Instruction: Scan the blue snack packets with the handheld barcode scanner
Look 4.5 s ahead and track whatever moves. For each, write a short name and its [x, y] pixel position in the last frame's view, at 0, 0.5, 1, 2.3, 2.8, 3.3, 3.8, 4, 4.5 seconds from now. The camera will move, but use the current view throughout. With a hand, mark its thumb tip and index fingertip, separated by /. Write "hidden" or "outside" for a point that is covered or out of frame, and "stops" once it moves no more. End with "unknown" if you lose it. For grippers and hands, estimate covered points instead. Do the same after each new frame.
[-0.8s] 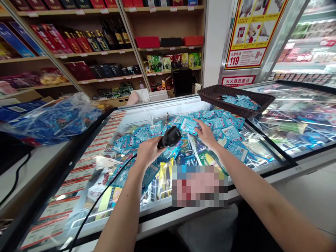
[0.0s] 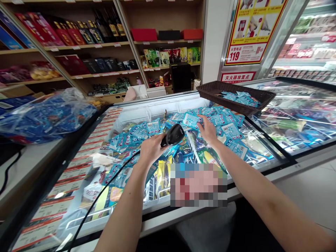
black handheld barcode scanner: [174, 135] [174, 137] [174, 136] [148, 133] [136, 131] [135, 131] [139, 132] [143, 134] [160, 138]
blue snack packet: hidden hidden hidden hidden hidden [158, 129] [162, 130] [167, 127] [179, 123]
left hand: [168, 144]/[166, 137] [168, 145]/[167, 137] [169, 145]/[167, 137] [146, 144]/[140, 136] [136, 141]/[129, 137] [136, 141]/[128, 137] [139, 142]/[132, 138] [142, 144]/[136, 137] [155, 149]/[153, 141]
right hand: [199, 123]/[198, 116] [199, 123]/[198, 116] [199, 123]/[198, 116] [193, 128]/[191, 124] [167, 140]/[164, 131] [162, 135]/[163, 133] [164, 136]/[169, 127] [170, 133]/[171, 122] [186, 126]/[185, 119]

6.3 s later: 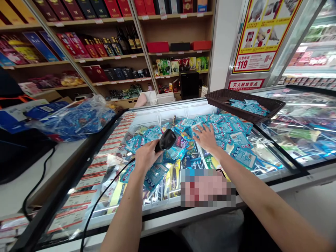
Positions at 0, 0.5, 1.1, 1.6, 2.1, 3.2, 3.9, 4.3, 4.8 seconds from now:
black handheld barcode scanner: [166, 140] [133, 146] [115, 148] [117, 149] [117, 149] [150, 140] [159, 135] [163, 134] [177, 135]
blue snack packet: hidden hidden hidden hidden hidden hidden [185, 134] [200, 123] [204, 120]
blue snack packet: [152, 134] [152, 134] [139, 143] [145, 147] hidden hidden hidden hidden hidden
left hand: [161, 150]/[160, 142] [130, 157]/[123, 149] [115, 160]/[107, 155] [116, 160]/[110, 155] [118, 159]/[110, 154] [147, 151]/[141, 143] [157, 146]/[152, 140] [161, 144]/[156, 140] [172, 144]/[170, 137]
right hand: [194, 137]/[193, 130] [188, 135]/[189, 128] [131, 145]/[136, 133] [138, 155]/[142, 142] [137, 190]/[124, 177] [178, 135]/[179, 128] [182, 129]/[189, 129] [199, 119]/[205, 123] [207, 123]/[210, 121]

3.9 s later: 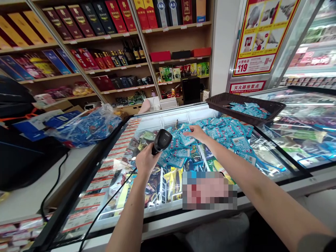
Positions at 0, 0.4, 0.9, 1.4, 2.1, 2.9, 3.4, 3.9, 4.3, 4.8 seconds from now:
black handheld barcode scanner: [162, 140] [166, 139] [180, 139] [182, 138] [184, 140] [172, 139] [171, 139] [170, 138] [173, 140] [178, 142]
blue snack packet: [187, 138] [201, 128] [205, 125] [203, 126] [201, 128] [214, 125] hidden hidden hidden hidden
blue snack packet: hidden hidden hidden hidden hidden hidden [185, 140] [186, 141] [191, 137] [194, 133]
left hand: [161, 150]/[156, 145] [165, 148]/[160, 144] [175, 148]/[173, 142] [177, 147]/[175, 141] [180, 149]/[177, 142] [169, 147]/[165, 142] [168, 148]/[164, 142] [167, 148]/[163, 142] [170, 149]/[166, 143] [174, 151]/[172, 144]
right hand: [184, 134]/[190, 133] [200, 124]/[206, 127] [207, 128]/[210, 125] unknown

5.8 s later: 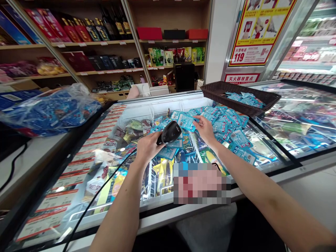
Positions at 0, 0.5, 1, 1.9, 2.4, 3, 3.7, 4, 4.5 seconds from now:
black handheld barcode scanner: [171, 132] [167, 130] [163, 128] [163, 128] [164, 129] [170, 133] [171, 134] [170, 133] [166, 132]
blue snack packet: [186, 122] [201, 114] hidden hidden hidden hidden hidden hidden hidden
blue snack packet: hidden hidden [175, 133] [179, 136] [189, 130] [191, 121] [189, 121] [194, 119] [198, 117]
left hand: [164, 142]/[163, 134] [161, 140]/[159, 132] [159, 138]/[154, 131] [159, 139]/[154, 132] [159, 139]/[154, 132] [164, 143]/[163, 135] [165, 144]/[163, 135] [164, 143]/[163, 135] [161, 142]/[158, 135]
right hand: [194, 122]/[193, 118] [207, 115]/[207, 111] [196, 125]/[191, 121] [179, 146]/[176, 136] [189, 123]/[193, 125] [196, 123]/[199, 120] [194, 123]/[197, 121] [198, 121]/[202, 114] [199, 123]/[203, 115]

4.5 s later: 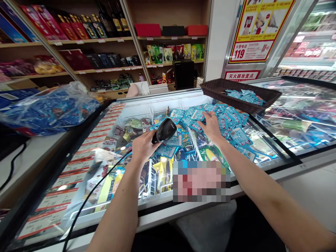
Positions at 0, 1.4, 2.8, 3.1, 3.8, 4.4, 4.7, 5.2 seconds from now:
black handheld barcode scanner: [165, 130] [160, 128] [160, 128] [160, 128] [169, 133] [172, 136] [171, 135] [160, 128]
blue snack packet: hidden [181, 139] [187, 139] [190, 134] [193, 123] stops
left hand: [160, 141]/[157, 133] [156, 138]/[152, 132] [156, 138]/[152, 132] [157, 139]/[152, 133] [163, 143]/[161, 135] [164, 145]/[164, 137] [163, 144]/[163, 136] [156, 138]/[152, 132]
right hand: [198, 121]/[202, 113] [181, 147]/[178, 141] [188, 146]/[188, 130] [193, 134]/[191, 120] [196, 122]/[195, 117] [196, 123]/[194, 118] [197, 122]/[195, 116] [194, 127]/[192, 125]

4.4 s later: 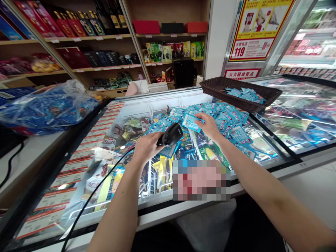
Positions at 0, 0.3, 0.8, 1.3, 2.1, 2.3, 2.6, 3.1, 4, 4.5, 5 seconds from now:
black handheld barcode scanner: [172, 134] [171, 134] [159, 127] [155, 125] [157, 125] [158, 126] [159, 126] [168, 132] [170, 133] [156, 126] [149, 123]
blue snack packet: hidden hidden [175, 130] [175, 130] [179, 133] [183, 135] [187, 131] [189, 120] [189, 121] [192, 121] [192, 116]
left hand: [163, 144]/[164, 135] [163, 143]/[163, 135] [156, 137]/[151, 130] [153, 135]/[147, 129] [154, 136]/[148, 130] [155, 136]/[149, 130] [156, 137]/[151, 130] [161, 141]/[160, 133] [163, 143]/[162, 134] [153, 137]/[148, 130] [148, 133]/[142, 127]
right hand: [196, 122]/[193, 117] [197, 121]/[195, 114] [193, 126]/[192, 124] [192, 128]/[185, 123] [182, 138]/[180, 131] [180, 141]/[181, 131] [183, 133]/[186, 119] [194, 118]/[197, 116] [194, 119]/[196, 117] [197, 121]/[195, 116] [183, 140]/[181, 132]

